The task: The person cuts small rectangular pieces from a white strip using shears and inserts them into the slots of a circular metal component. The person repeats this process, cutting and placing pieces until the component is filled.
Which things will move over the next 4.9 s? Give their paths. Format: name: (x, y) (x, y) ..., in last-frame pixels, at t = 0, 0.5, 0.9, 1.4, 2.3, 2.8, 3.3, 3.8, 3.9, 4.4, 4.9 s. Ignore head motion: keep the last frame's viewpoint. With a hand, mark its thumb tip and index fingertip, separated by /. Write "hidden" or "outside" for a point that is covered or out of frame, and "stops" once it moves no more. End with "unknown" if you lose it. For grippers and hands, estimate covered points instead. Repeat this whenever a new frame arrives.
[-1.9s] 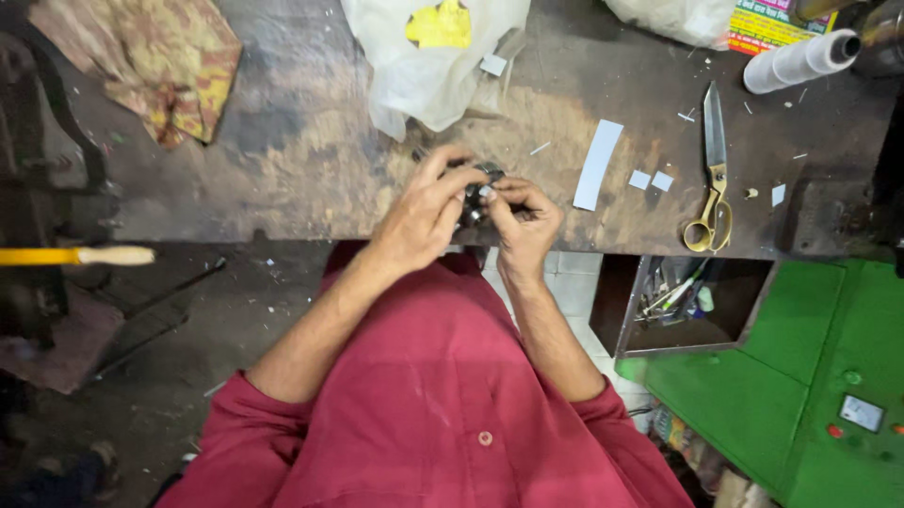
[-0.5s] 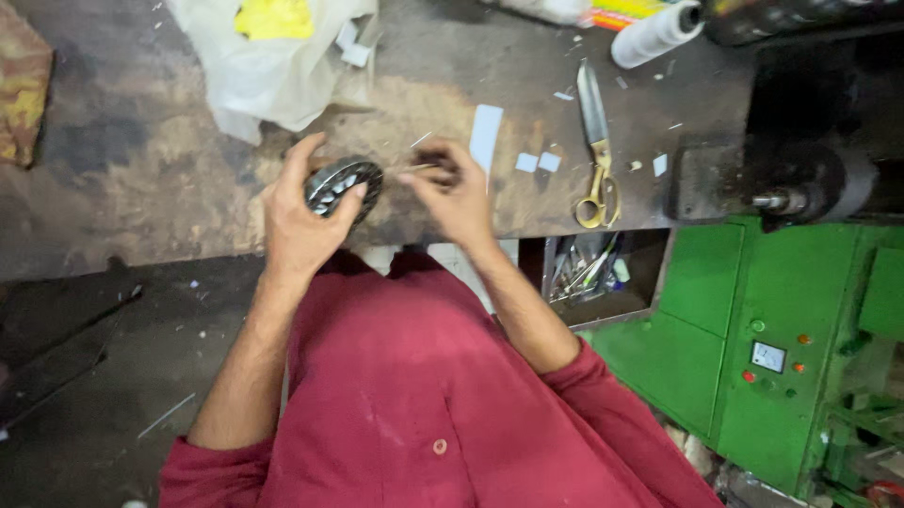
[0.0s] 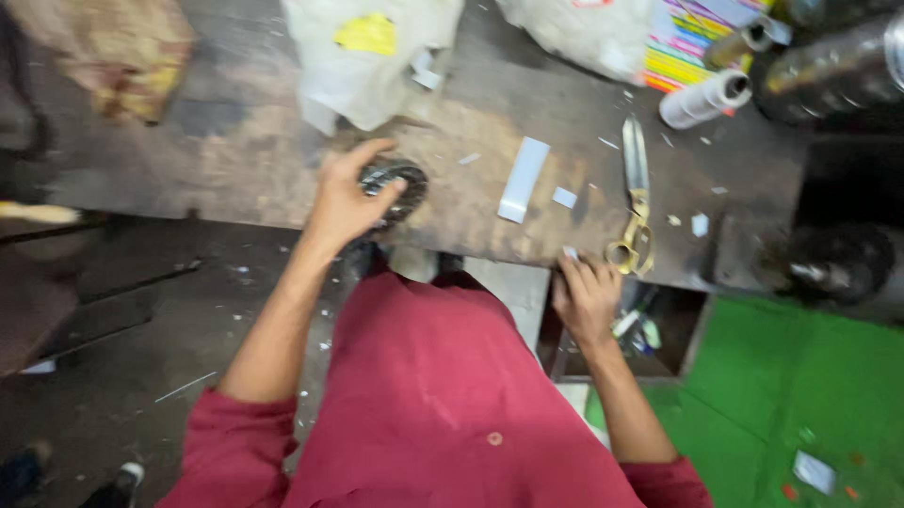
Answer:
round slotted metal rotor: (391, 190) (397, 185) (401, 180) (393, 175) (377, 176) (384, 177) (396, 191) (395, 183) (396, 176) (397, 166) (394, 160)
small white piece: (569, 254) (441, 170) (398, 175) (392, 165) hidden hidden hidden hidden hidden hidden hidden
small white piece: (564, 198) (564, 198) (564, 198) (564, 198) (564, 198) (545, 240) (462, 193) (403, 157) (402, 160) (394, 163) (383, 151)
left hand: (402, 184)/(391, 143) (373, 166)/(376, 141) (375, 170)/(390, 160) (376, 163)/(380, 134) (383, 170)/(353, 127) (377, 163)/(356, 125) (390, 160)/(390, 148) (375, 169)/(393, 161) (373, 166)/(391, 158) (376, 153)/(385, 118) (374, 153)/(370, 108)
right hand: (561, 275)/(563, 256) (440, 189)/(450, 171) (408, 186)/(411, 186) (395, 173)/(401, 171) (458, 167)/(464, 153) (535, 266)/(535, 250) (466, 202)/(476, 184) (406, 183)/(411, 172) (407, 177)/(412, 176) (406, 171)/(409, 173) (390, 175)/(396, 165)

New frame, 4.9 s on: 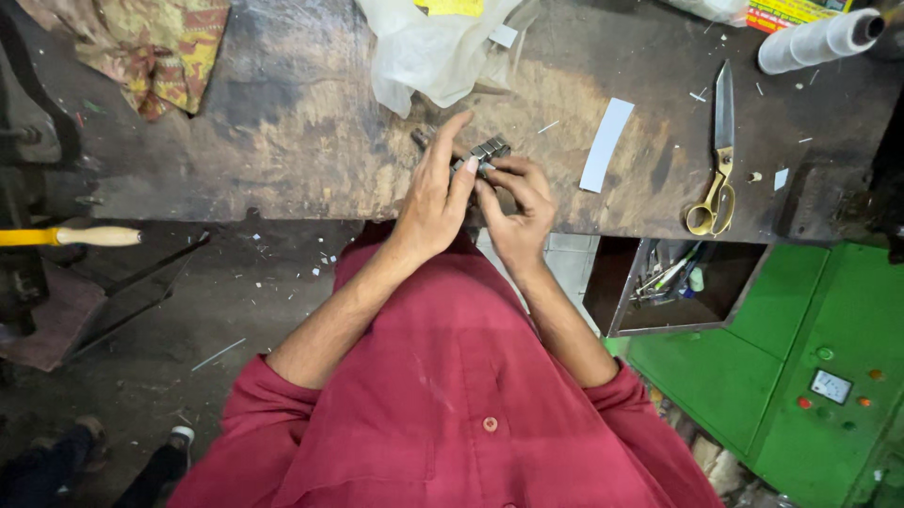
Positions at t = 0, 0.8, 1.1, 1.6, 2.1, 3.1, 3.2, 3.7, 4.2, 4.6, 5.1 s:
round slotted metal rotor: (480, 165) (466, 174) (466, 175) (437, 181) stops
brass-handled shears: (723, 155) (723, 155) (723, 155) (723, 155) (685, 195) (628, 267) (626, 267) (608, 262) (635, 239) stops
small white piece: (503, 35) (503, 35) (502, 42) (585, 200) (585, 191) (575, 220) (574, 221) (557, 210) (579, 166) stops
left hand: (471, 166)/(464, 116) (470, 174)/(452, 121) (482, 177)/(459, 131) (595, 198)/(598, 173) (602, 199)/(600, 181) (623, 225)/(626, 214) (622, 225)/(625, 214) (608, 219)/(608, 207) (548, 97)/(566, 62) outside outside
right hand: (482, 185)/(490, 176) (521, 56)/(519, 36) (502, 47)/(504, 22) (708, 190)/(732, 166) (684, 248)/(698, 231) (620, 323)/(642, 310) (616, 320)/(641, 312) (600, 304)/(618, 306) (619, 269)/(621, 279) (620, 267)/(618, 279) (630, 265)/(628, 284)

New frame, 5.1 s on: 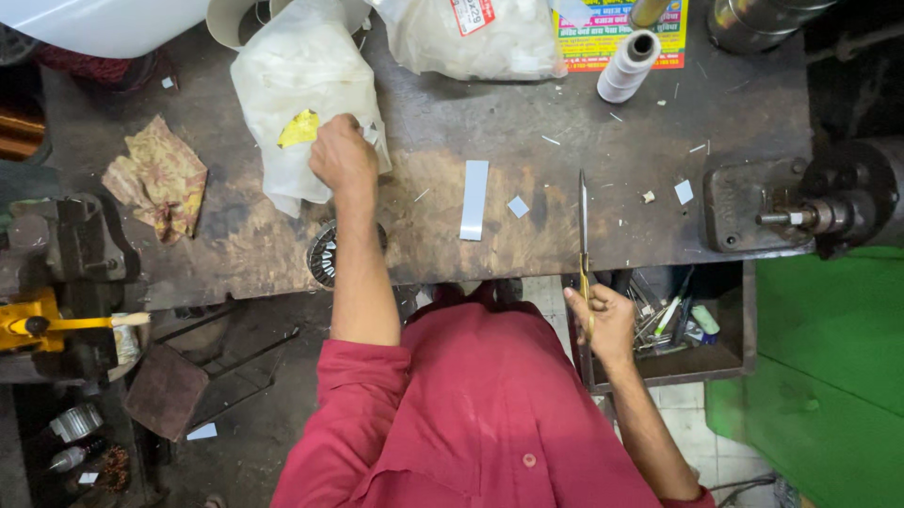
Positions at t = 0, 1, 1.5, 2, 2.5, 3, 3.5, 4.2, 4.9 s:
brass-handled shears: (583, 264) (558, 273) (556, 273) (551, 275) (586, 265) (575, 263) (547, 284) stops
small white piece: hidden hidden hidden hidden hidden hidden (484, 206) (514, 240) (517, 237)
left hand: (354, 128)/(356, 129) (534, 225)/(535, 213) (524, 227)/(524, 214) (521, 228)/(522, 217) (444, 168)/(449, 149) (368, 145)/(368, 147) (483, 208)/(479, 194) (508, 243)/(507, 233) (512, 238)/(512, 231)
right hand: (569, 291)/(577, 310) (545, 320)/(574, 308) (540, 319)/(573, 309) (540, 311)/(562, 304) (568, 295)/(578, 302) (565, 295)/(569, 300) (546, 335)/(557, 314) (535, 334)/(562, 312) (537, 322)/(557, 311)

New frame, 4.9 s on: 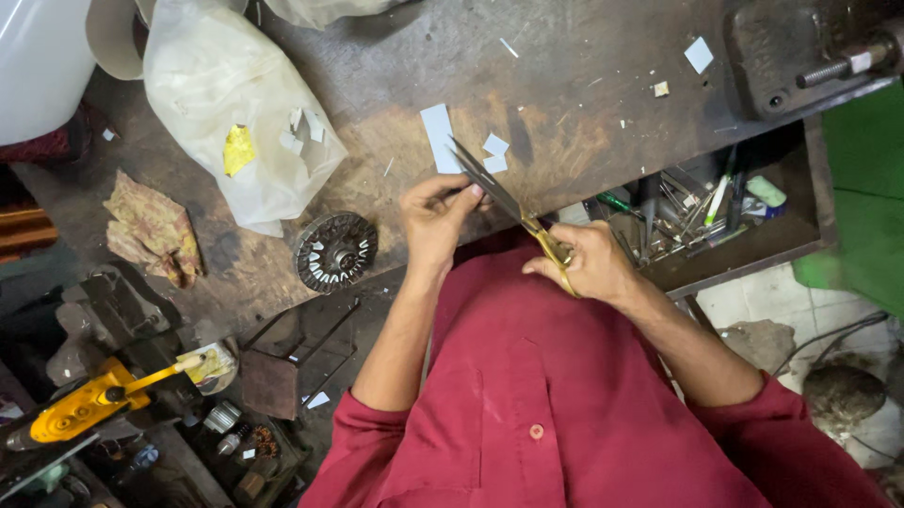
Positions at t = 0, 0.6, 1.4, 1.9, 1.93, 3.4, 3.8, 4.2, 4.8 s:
brass-handled shears: (527, 220) (570, 193) (562, 205) (563, 197) (565, 197) (547, 203) (561, 207) (515, 227) (517, 230)
long white strip: (442, 143) (442, 143) (442, 143) (442, 143) (442, 143) (420, 95) stops
small white piece: (476, 189) (471, 151) stops
small white piece: hidden hidden (291, 115) (411, 73) (421, 73) (396, 33) (411, 74) (462, 191) (465, 198)
left hand: (476, 188)/(474, 179) (297, 132)/(285, 116) (289, 120)/(284, 131) (407, 77)/(397, 84) (414, 80)/(406, 86) (403, 39)/(382, 29) (417, 77)/(408, 68) (459, 188)/(457, 176) (463, 197)/(463, 188)
right hand: (528, 272)/(550, 253) (562, 237)/(577, 240) (558, 247)/(571, 253) (559, 239)/(569, 246) (561, 239)/(570, 245) (545, 241)/(558, 251) (561, 257)/(577, 264) (504, 288)/(542, 258) (503, 291)/(541, 258)

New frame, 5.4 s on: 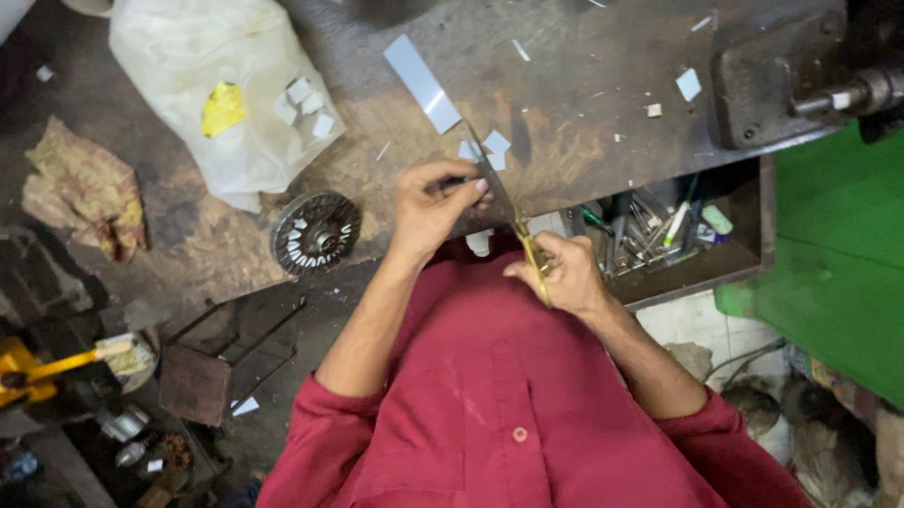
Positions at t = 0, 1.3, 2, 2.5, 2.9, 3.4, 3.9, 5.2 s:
brass-handled shears: (520, 227) (534, 232) (514, 246) (515, 237) (535, 207) (551, 202) (536, 234) (525, 228)
small white piece: (477, 183) (463, 146) stops
small white piece: hidden (434, 146) (467, 207) (478, 199) (456, 171) (447, 192) stops
small white piece: hidden hidden hidden hidden hidden (304, 94) (418, 149) (477, 190)
left hand: (482, 183)/(482, 173) (422, 153)/(420, 137) (462, 207)/(461, 195) (472, 202)/(472, 189) (428, 160)/(426, 136) (289, 100)/(286, 100) (424, 157)/(418, 134) (483, 193)/(479, 180)
right hand: (508, 271)/(542, 266) (536, 281)/(547, 265) (503, 294)/(529, 271) (506, 280)/(540, 274) (525, 243)/(536, 244) (538, 240)/(550, 247) (532, 281)/(547, 269) (519, 281)/(544, 265)

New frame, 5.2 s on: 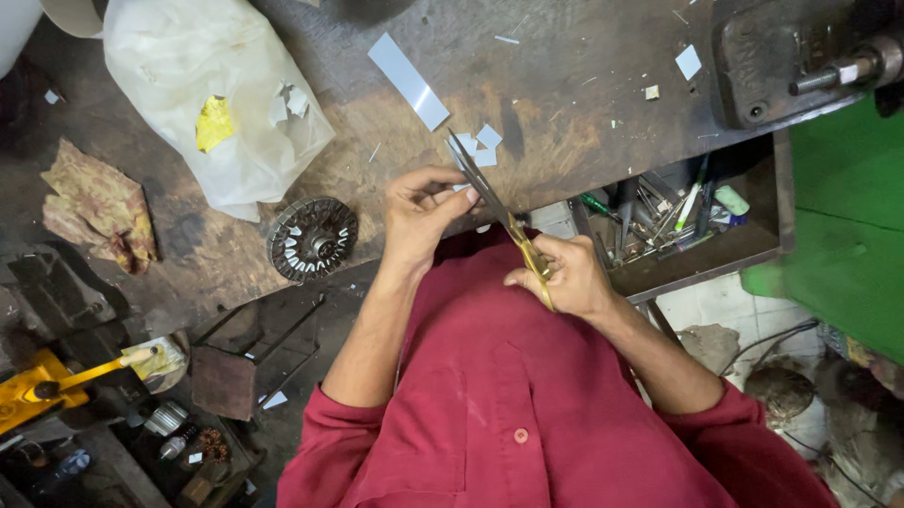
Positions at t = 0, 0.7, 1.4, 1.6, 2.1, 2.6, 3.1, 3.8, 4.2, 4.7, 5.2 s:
round slotted metal rotor: (312, 238) (312, 238) (326, 230) (322, 228) (319, 229) (319, 226) (317, 221) (323, 230) (323, 232) (317, 234) (331, 226)
brass-handled shears: (513, 227) (566, 129) (538, 118) stops
small white piece: (484, 157) (484, 157) (516, 193) (398, 205) (363, 212) (369, 200) hidden hidden hidden hidden hidden
small white piece: (436, 191) (436, 191) (436, 191) (436, 191) (436, 191) (436, 191) (436, 191) (436, 191) (469, 230) (324, 230) (399, 204)
small white piece: (465, 189) (425, 179) stops
left hand: (469, 193)/(465, 179) (374, 208)/(363, 186) (273, 231)/(276, 223) (261, 245)/(258, 230) (262, 259)/(269, 250) (258, 256)/(245, 229) (260, 249)/(247, 225) (283, 245)/(241, 228) (285, 247)/(250, 225) (252, 253)/(249, 231) (269, 248)/(262, 230)
right hand: (508, 281)/(534, 265) (579, 185)/(581, 173) (473, 217)/(465, 207) (349, 251)/(340, 225) (315, 251)/(312, 241) (306, 233)/(310, 235) (305, 240)/(302, 233) (414, 229)/(406, 211) (464, 246)/(444, 242) (306, 245)/(295, 233) (386, 223)/(374, 209)

